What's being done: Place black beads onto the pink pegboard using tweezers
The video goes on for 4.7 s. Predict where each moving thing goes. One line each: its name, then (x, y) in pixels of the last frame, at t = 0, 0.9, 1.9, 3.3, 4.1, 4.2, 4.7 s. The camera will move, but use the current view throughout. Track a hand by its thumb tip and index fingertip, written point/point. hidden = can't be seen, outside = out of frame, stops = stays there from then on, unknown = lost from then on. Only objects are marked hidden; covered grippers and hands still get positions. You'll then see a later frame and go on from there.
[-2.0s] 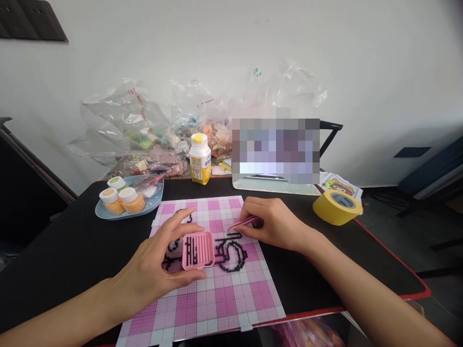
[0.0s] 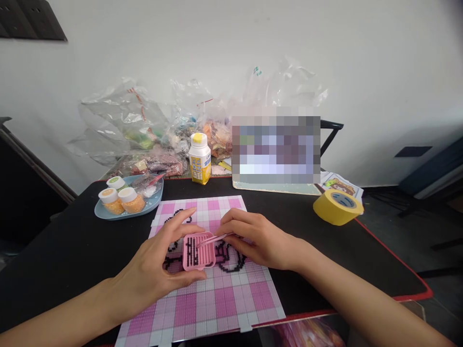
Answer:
pink tweezers: (214, 239) (241, 223) (241, 223) (238, 221) (214, 240) (213, 241) (229, 226)
right hand: (226, 238)/(214, 240) (234, 226)/(243, 226) (235, 226)/(242, 226) (235, 223)/(236, 224) (227, 240)/(214, 241) (226, 239)/(215, 242) (234, 228)/(228, 229)

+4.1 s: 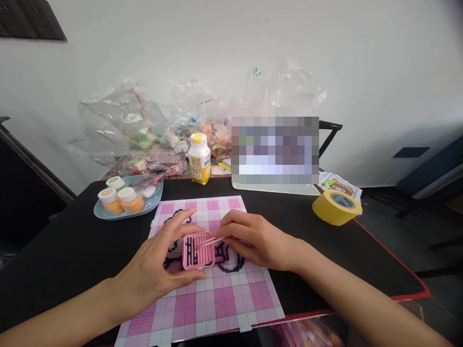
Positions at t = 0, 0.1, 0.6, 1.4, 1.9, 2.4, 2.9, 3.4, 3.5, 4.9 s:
pink tweezers: (213, 240) (213, 241) (228, 226) (239, 224) (239, 223) (240, 223) (239, 224) (220, 236) (217, 238) (229, 227)
right hand: (226, 240)/(214, 241) (225, 239)/(215, 242) (234, 228)/(227, 230) (232, 228)/(239, 228) (234, 227)/(241, 227) (234, 227)/(240, 228) (234, 227)/(239, 227) (228, 237)/(215, 239) (228, 239)/(214, 240) (230, 230)/(232, 232)

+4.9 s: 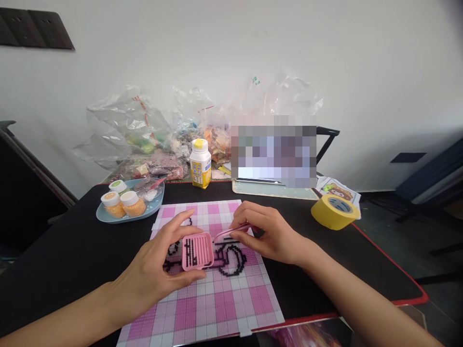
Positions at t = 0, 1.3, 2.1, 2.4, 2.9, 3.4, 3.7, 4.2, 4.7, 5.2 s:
pink tweezers: (230, 230) (238, 228) (238, 229) (227, 233) (214, 247) (213, 246) (223, 236) (238, 226) stops
right hand: (231, 234)/(233, 235) (231, 232)/(240, 233) (231, 233)/(238, 232) (231, 235)/(225, 236) (223, 247)/(213, 247) (223, 245)/(215, 247) (230, 236)/(222, 239) (232, 229)/(240, 229) (231, 231)/(240, 232) (231, 233)/(239, 233)

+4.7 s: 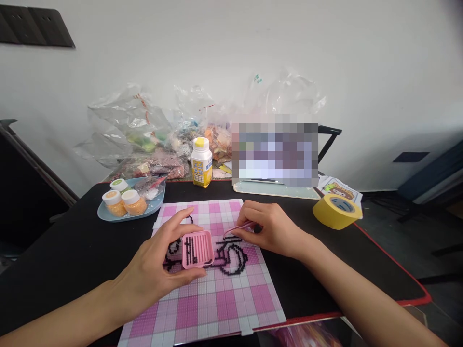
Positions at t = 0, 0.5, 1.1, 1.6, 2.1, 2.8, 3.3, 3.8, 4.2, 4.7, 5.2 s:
pink tweezers: (239, 227) (238, 227) (236, 226) (217, 243) (212, 247) (234, 225) stops
right hand: (233, 230)/(241, 231) (232, 232)/(240, 232) (232, 229)/(235, 229) (227, 243)/(216, 244) (224, 246)/(213, 247) (236, 226)/(236, 228) (233, 229)/(239, 232) (233, 231)/(237, 233) (233, 231)/(236, 233) (233, 230)/(236, 232) (231, 231)/(230, 233)

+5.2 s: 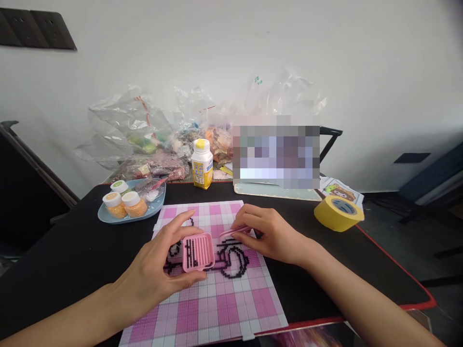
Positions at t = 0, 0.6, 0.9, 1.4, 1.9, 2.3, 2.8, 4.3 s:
pink tweezers: (234, 230) (221, 246) (216, 250) (215, 251) (236, 226) (237, 231) stops
right hand: (233, 234)/(232, 235) (227, 248)/(218, 249) (224, 251)/(214, 252) (224, 251)/(215, 253) (237, 227)/(237, 229) (234, 233)/(238, 235) stops

